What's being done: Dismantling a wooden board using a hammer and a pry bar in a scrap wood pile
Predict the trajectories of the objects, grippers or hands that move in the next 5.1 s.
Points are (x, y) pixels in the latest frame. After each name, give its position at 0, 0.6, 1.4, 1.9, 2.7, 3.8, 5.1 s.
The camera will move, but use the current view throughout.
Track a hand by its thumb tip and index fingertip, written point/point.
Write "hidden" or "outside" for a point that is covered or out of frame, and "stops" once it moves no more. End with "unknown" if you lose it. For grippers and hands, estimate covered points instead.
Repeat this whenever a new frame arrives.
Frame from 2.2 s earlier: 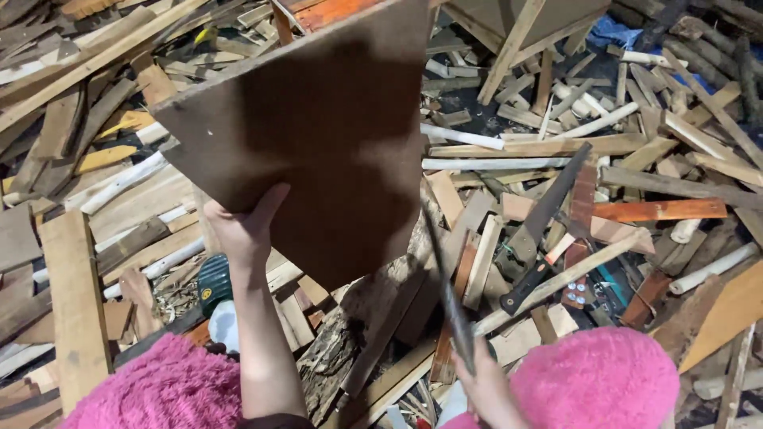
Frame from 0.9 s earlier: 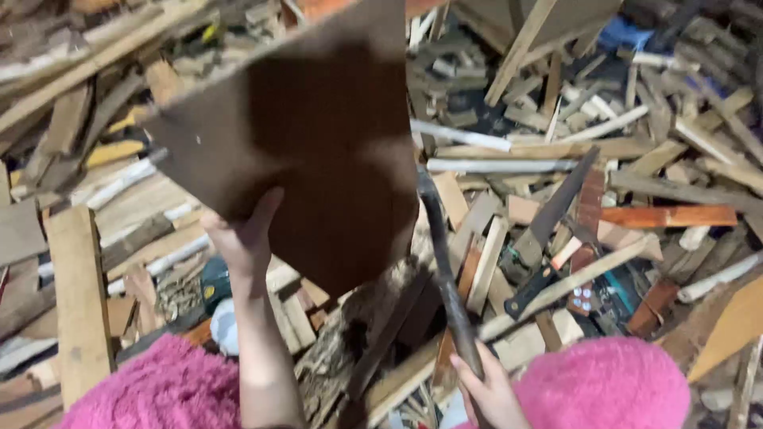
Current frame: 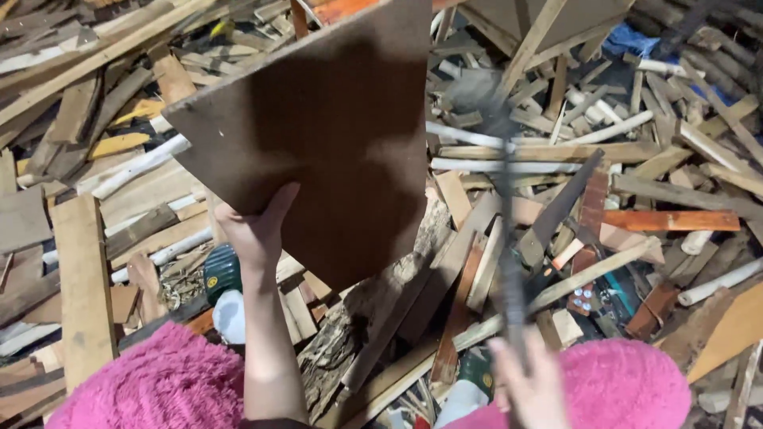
dark brown wooden board: (322, 145) (329, 148) (325, 161) (462, 269) (316, 206) (347, 142) (344, 136)
hooked metal billhook blade: (509, 250) (488, 271) (460, 394) (460, 394) (460, 394) (511, 273) (760, 254)
left hand: (290, 188)/(274, 179) (292, 198)/(275, 185) (278, 203)/(274, 205) (369, 385)/(414, 309) (278, 213)/(247, 203) (329, 203)/(324, 206) (322, 190)/(316, 194)
right hand: (501, 348)/(503, 333) (486, 354)/(492, 338) (473, 297)/(463, 286) (511, 188)/(495, 215) (413, 278)/(404, 237) (490, 304)/(482, 284) (567, 289)/(575, 283)

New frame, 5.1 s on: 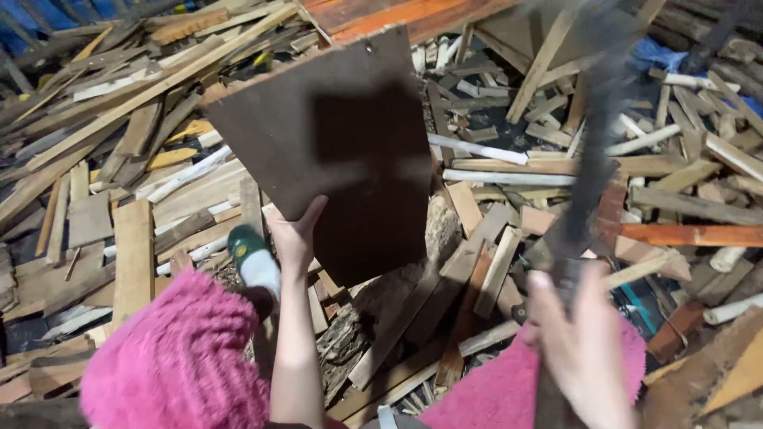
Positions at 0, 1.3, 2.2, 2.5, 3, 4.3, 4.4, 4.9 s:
dark brown wooden board: (340, 155) (353, 175) (357, 146) (335, 141) (349, 135) (348, 140) (349, 146) (344, 147)
hooked metal billhook blade: (581, 209) (443, 198) (493, 157) (459, 204) (432, 174) (423, 200) (423, 213) (418, 211)
left hand: (320, 201)/(316, 205) (330, 213)/(302, 190) (327, 53)/(327, 92) (295, 59)/(301, 95) (309, 53)/(313, 92) (311, 55)/(315, 95) (312, 55)/(316, 96) (312, 46)/(319, 92)
right hand: (532, 283)/(542, 279) (453, 295)/(458, 295) (485, 278)/(493, 268) (473, 295)/(476, 293) (455, 280)/(459, 271) (462, 282)/(462, 287) (447, 282)/(445, 279) (443, 277)/(444, 278)

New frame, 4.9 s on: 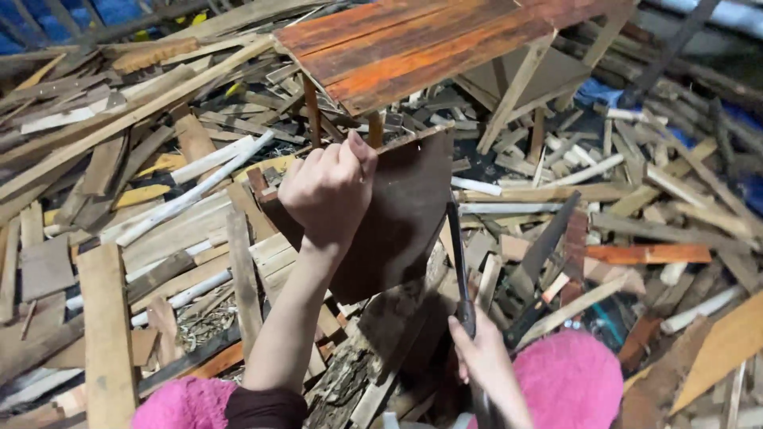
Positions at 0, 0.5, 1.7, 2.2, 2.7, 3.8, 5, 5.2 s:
dark brown wooden board: (372, 218) (369, 215) (365, 212) (372, 215) (369, 206) (361, 194) (366, 225) (358, 233)
hooked metal billhook blade: (464, 298) (503, 253) (550, 245) (460, 296) (460, 308) (612, 219) (465, 283) (483, 286)
left hand: (342, 127)/(344, 164) (341, 125)/(344, 162) (333, 127)/(336, 159) (340, 124)/(341, 153) (335, 118)/(336, 156) (323, 111)/(330, 146) (334, 126)/(339, 158) (330, 134)/(332, 163)
right hand: (453, 319)/(452, 318) (473, 321)/(476, 306) (521, 330)/(519, 335) (460, 334)/(458, 345) (448, 325)/(448, 327) (528, 335)/(533, 331) (471, 333)/(469, 338) (484, 324)/(481, 351)

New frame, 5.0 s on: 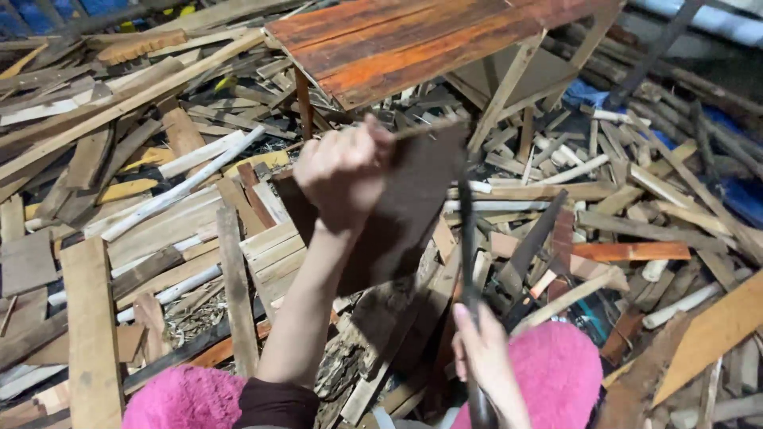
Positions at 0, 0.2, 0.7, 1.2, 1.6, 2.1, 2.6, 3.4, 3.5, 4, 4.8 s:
dark brown wooden board: (381, 209) (372, 216) (387, 207) (383, 212) (390, 215) (381, 206) (404, 219) (404, 216) (402, 212) (401, 212) (393, 218)
hooked metal billhook blade: (467, 274) (484, 278) (537, 235) (538, 239) (494, 263) (499, 261) (479, 298) (474, 295) (474, 290) (473, 287) (452, 312)
left hand: (356, 110)/(357, 143) (350, 118)/(350, 148) (367, 129)/(365, 161) (364, 125)/(364, 153) (370, 129)/(371, 158) (361, 125)/(360, 153) (396, 138)/(391, 168) (391, 132)/(387, 167) (392, 135)/(387, 168) (386, 129)/(386, 165) (378, 130)/(376, 162)
right hand: (472, 323)/(470, 328) (485, 314)/(481, 340) (522, 314)/(517, 320) (520, 314)/(511, 331) (493, 315)/(488, 322) (499, 312)/(492, 335) (477, 330)/(471, 327) (465, 314)/(465, 334) (468, 316)/(463, 327) (480, 318)/(476, 323) (449, 323)/(446, 335)

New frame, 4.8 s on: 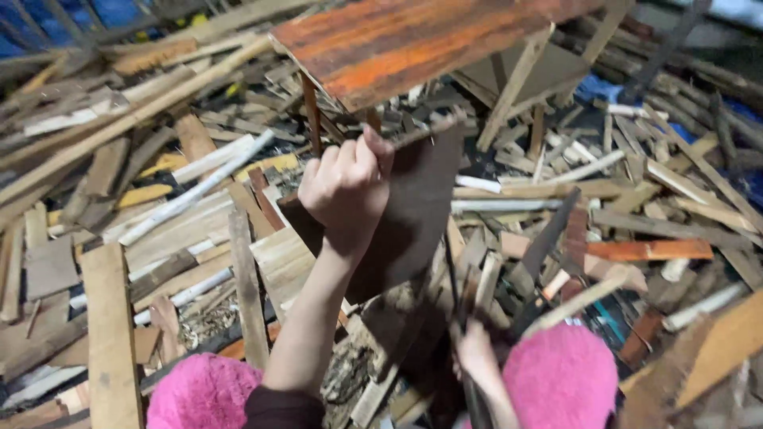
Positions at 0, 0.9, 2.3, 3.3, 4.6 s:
dark brown wooden board: (381, 217) (387, 209) (384, 210) (378, 201) (349, 181)
hooked metal billhook blade: (457, 310) (492, 277) (465, 306) (459, 296) (452, 299)
left hand: (362, 128)/(363, 161) (378, 110)/(379, 149) (369, 110)/(369, 144) (357, 102)/(360, 141) (313, 80)/(320, 120)
right hand: (453, 320)/(451, 333) (496, 324)/(486, 347) (460, 330)/(460, 349) (453, 314)/(451, 329) (447, 315)/(448, 325)

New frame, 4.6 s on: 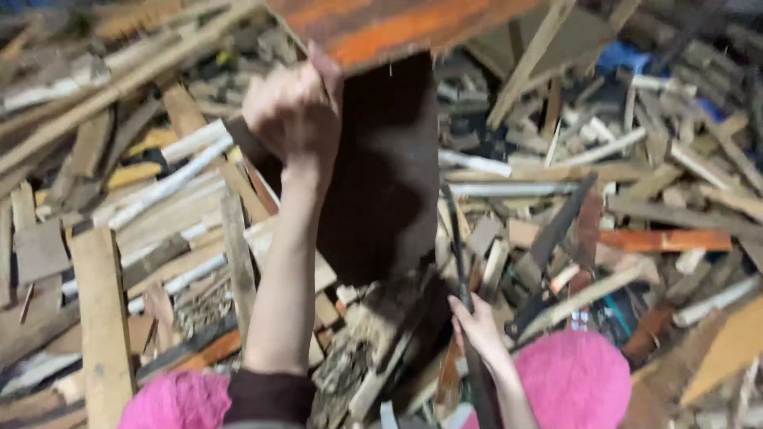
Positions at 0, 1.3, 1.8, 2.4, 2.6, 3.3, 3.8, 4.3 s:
dark brown wooden board: (355, 167) (349, 196) (313, 206) (375, 227) (387, 252) (351, 246) (386, 170) (370, 170)
hooked metal billhook blade: (463, 286) (469, 317) hidden hidden hidden (485, 393) (465, 338) (476, 344)
left hand: (312, 50)/(322, 96) (276, 96)/(290, 134) (195, 118)/(223, 162) (377, 44)/(383, 1) (285, 171)/(285, 132) (324, 238)/(314, 234) (408, 89)/(405, 61) (392, 93)/(394, 55)
right hand: (456, 300)/(456, 310) (467, 319)/(466, 337) (425, 296)/(449, 268) (397, 303)/(405, 326) (412, 274)/(416, 298) (405, 219)/(409, 230) (449, 339)/(460, 333) (467, 352)/(474, 336)

